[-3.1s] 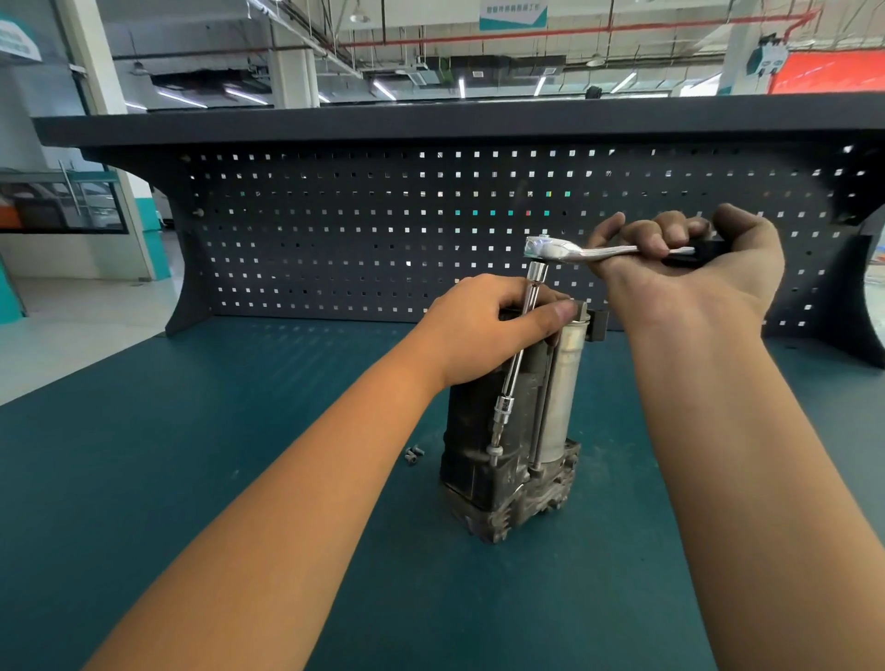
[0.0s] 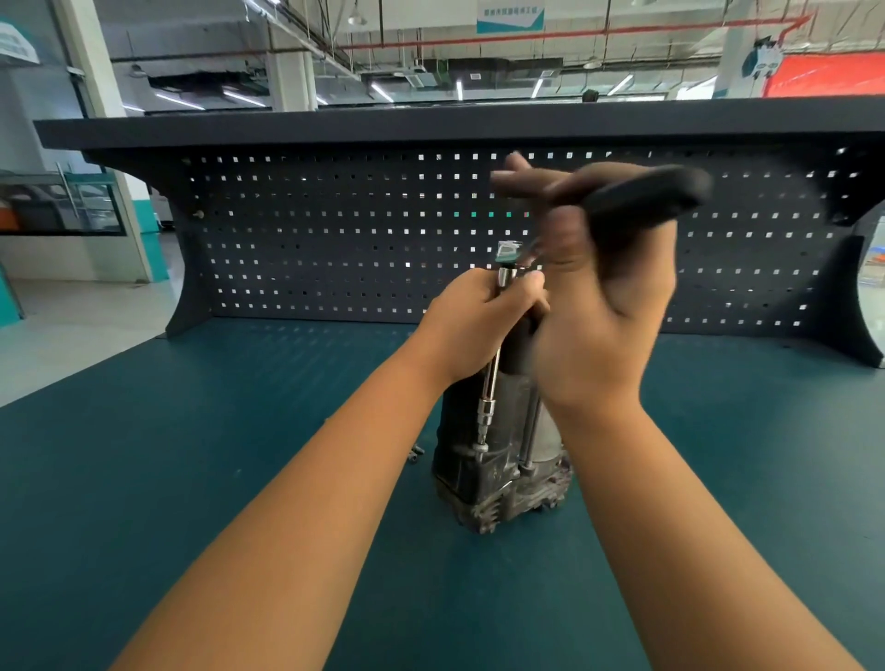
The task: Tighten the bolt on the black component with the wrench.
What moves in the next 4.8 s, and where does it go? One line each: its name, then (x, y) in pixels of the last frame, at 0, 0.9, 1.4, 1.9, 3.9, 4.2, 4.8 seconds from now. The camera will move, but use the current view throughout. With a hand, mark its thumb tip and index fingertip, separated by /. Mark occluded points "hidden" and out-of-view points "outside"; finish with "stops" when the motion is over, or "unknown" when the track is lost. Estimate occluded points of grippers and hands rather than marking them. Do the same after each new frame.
ratchet wrench with black handle and extension bar: (553, 238) (575, 260) (538, 256) (496, 250) (497, 231) (566, 240) (590, 242)
left hand: (542, 271)/(557, 326) (542, 281)/(542, 344) unknown
right hand: (541, 207)/(551, 193) (643, 235)/(661, 229) (392, 223)/(353, 191) (523, 200)/(467, 189) (512, 191)/(474, 166) (667, 231)/(634, 222) (685, 233)/(700, 208)

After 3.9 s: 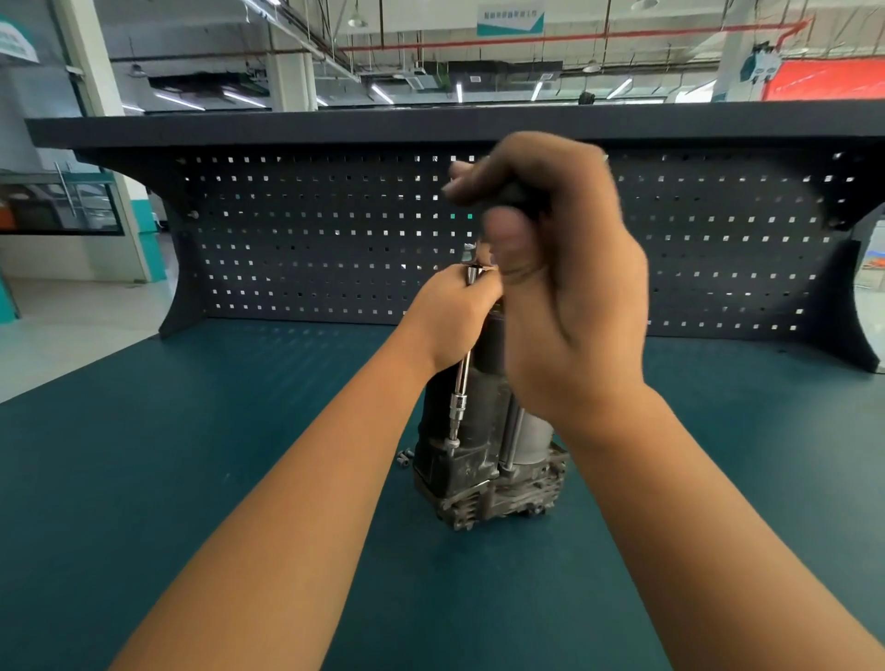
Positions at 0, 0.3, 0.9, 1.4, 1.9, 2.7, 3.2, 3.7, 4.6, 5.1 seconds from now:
ratchet wrench with black handle and extension bar: (487, 235) (559, 245) (581, 248) (404, 197) (569, 234) (575, 249) (428, 204) (514, 211) (551, 263) (519, 247)
left hand: (499, 266)/(518, 290) (500, 285)/(526, 318) (519, 281)/(525, 319) unknown
right hand: (496, 196)/(457, 169) (661, 237)/(627, 228) (675, 240)/(690, 214) (362, 186)/(357, 131) (676, 211)/(656, 198) (626, 234)/(647, 226) (420, 223)/(419, 203) (497, 199)/(511, 181) (589, 256)/(592, 263) (541, 230)/(552, 175)

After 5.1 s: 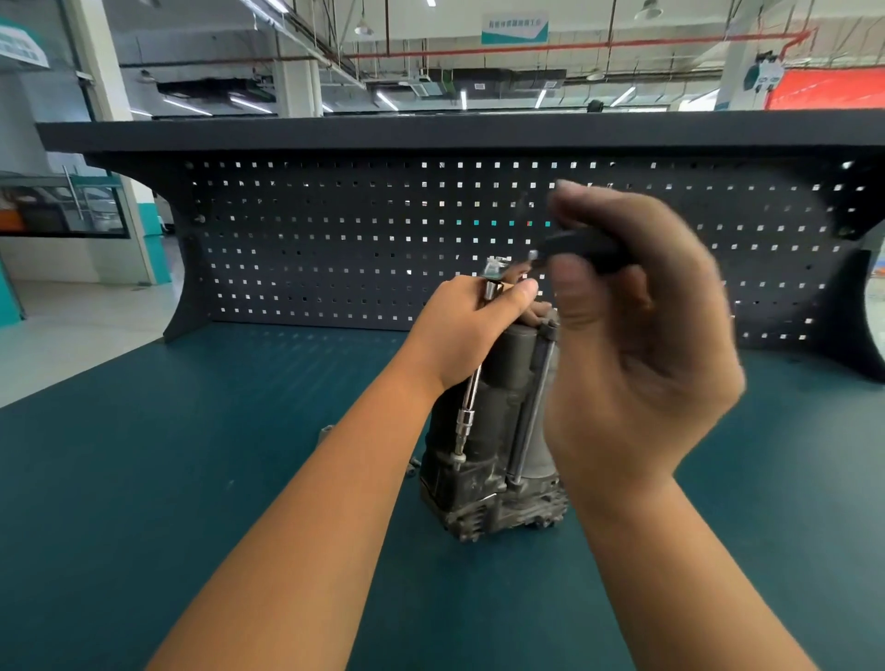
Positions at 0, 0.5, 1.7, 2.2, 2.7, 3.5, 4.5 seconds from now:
ratchet wrench with black handle and extension bar: (536, 255) (502, 227) (599, 278) (553, 273) (502, 268) (580, 266) (606, 291)
left hand: (524, 288)/(537, 323) (515, 290)/(523, 313) (536, 287)/(557, 316) unknown
right hand: (567, 238)/(581, 181) (458, 194)/(456, 173) (711, 274)/(701, 277) (386, 199)/(367, 178) (551, 225)/(503, 199) (687, 261)/(661, 242) (737, 294)/(711, 274)

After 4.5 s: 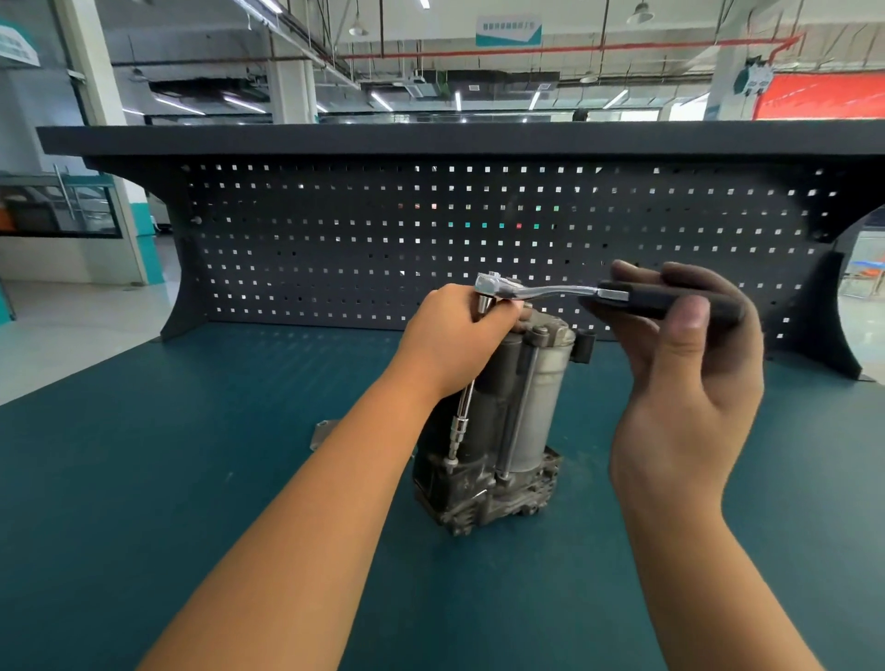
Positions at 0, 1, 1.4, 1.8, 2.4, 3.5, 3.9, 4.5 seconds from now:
ratchet wrench with black handle and extension bar: (578, 292) (562, 355) (547, 355) (537, 357) (573, 311) (509, 380) (584, 326) (522, 383)
left hand: (519, 298)/(532, 337) (528, 337)/(509, 394) (512, 366)/(532, 375) (497, 366)/(500, 364) (496, 355)/(490, 362) (474, 388)/(494, 367) (491, 365)/(494, 370) (485, 371)/(503, 375)
right hand: (687, 294)/(666, 277) (605, 392)/(613, 346) (564, 393)/(574, 344) (550, 396)/(568, 349) (646, 299)/(640, 295) (486, 415)/(543, 399) (675, 312)/(655, 305) (507, 408)/(541, 405)

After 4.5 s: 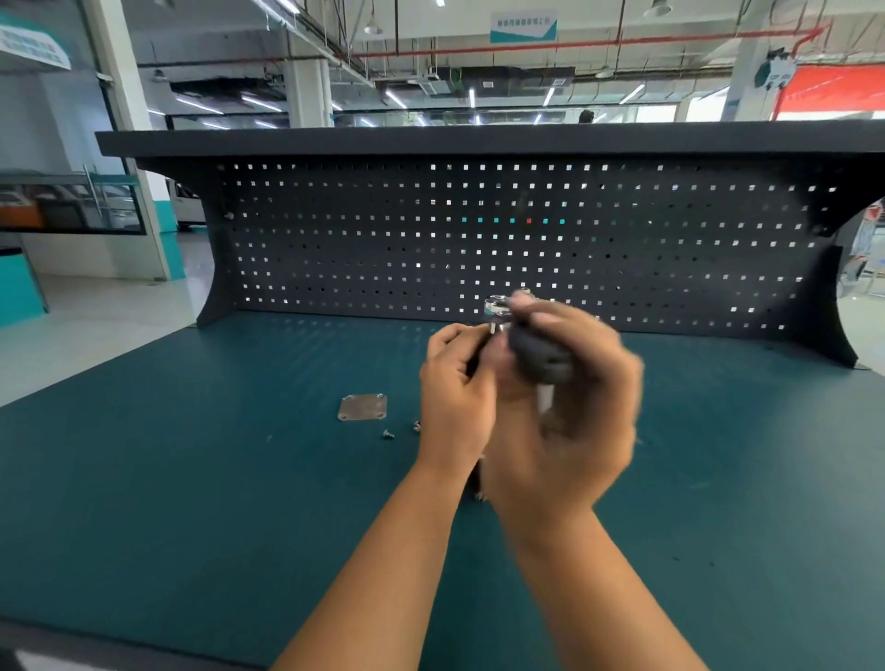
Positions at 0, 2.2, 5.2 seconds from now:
ratchet wrench with black handle and extension bar: (519, 332) (549, 325) (576, 299)
left hand: (492, 332)/(506, 337) (499, 323)/(518, 324) (492, 312)/(518, 317)
right hand: (503, 328)/(524, 324) (610, 386)/(616, 326) (655, 308)/(686, 273)

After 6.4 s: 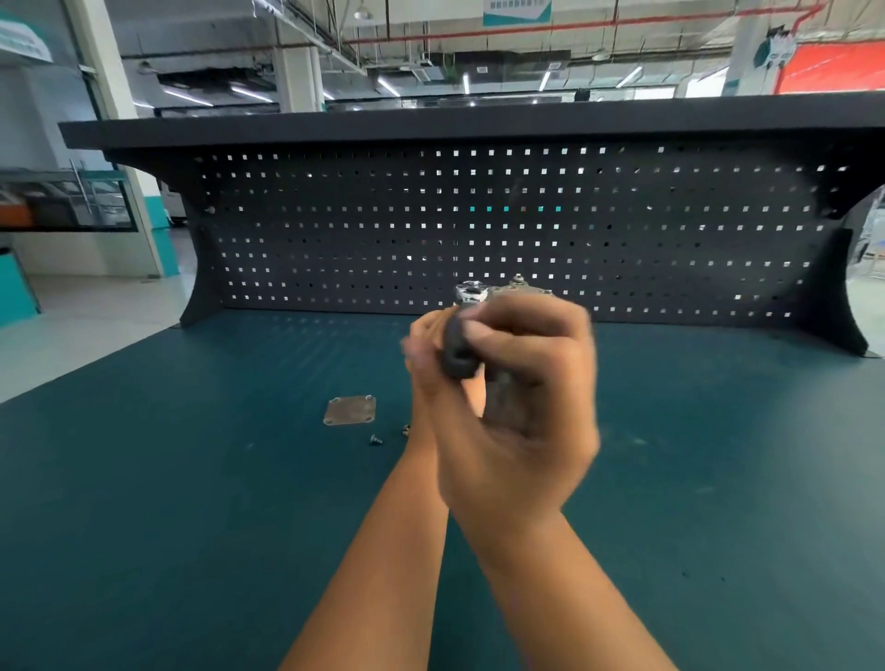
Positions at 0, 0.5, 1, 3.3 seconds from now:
ratchet wrench with black handle and extension bar: (463, 329) (450, 298) (546, 302) (485, 323)
right hand: (415, 330)/(466, 330) (314, 309)/(318, 318) (627, 304)/(641, 303) (494, 359)/(476, 332)

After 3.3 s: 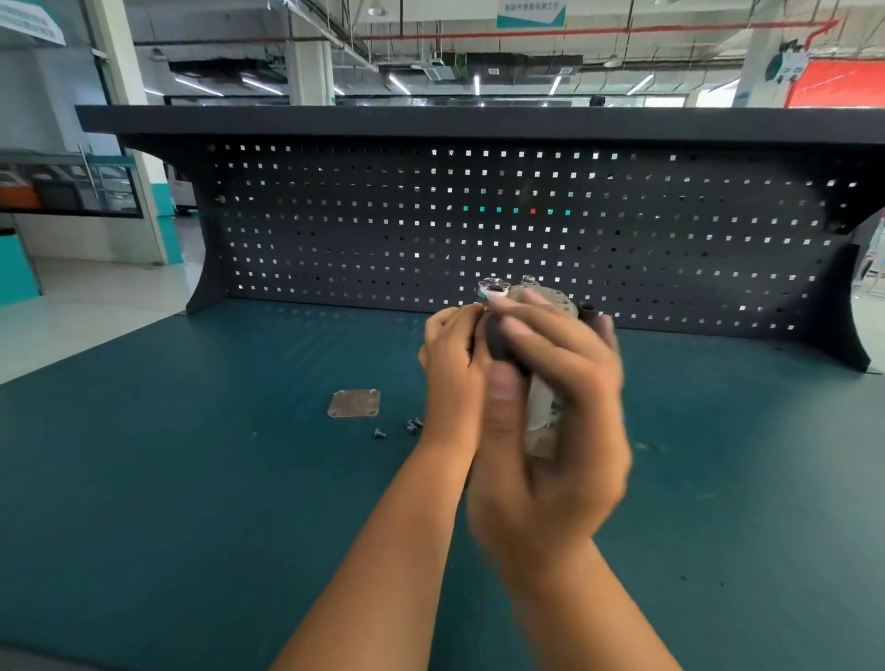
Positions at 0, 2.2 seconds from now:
ratchet wrench with black handle and extension bar: (499, 321) (482, 295)
right hand: (515, 353)/(498, 326) (334, 305)/(316, 278)

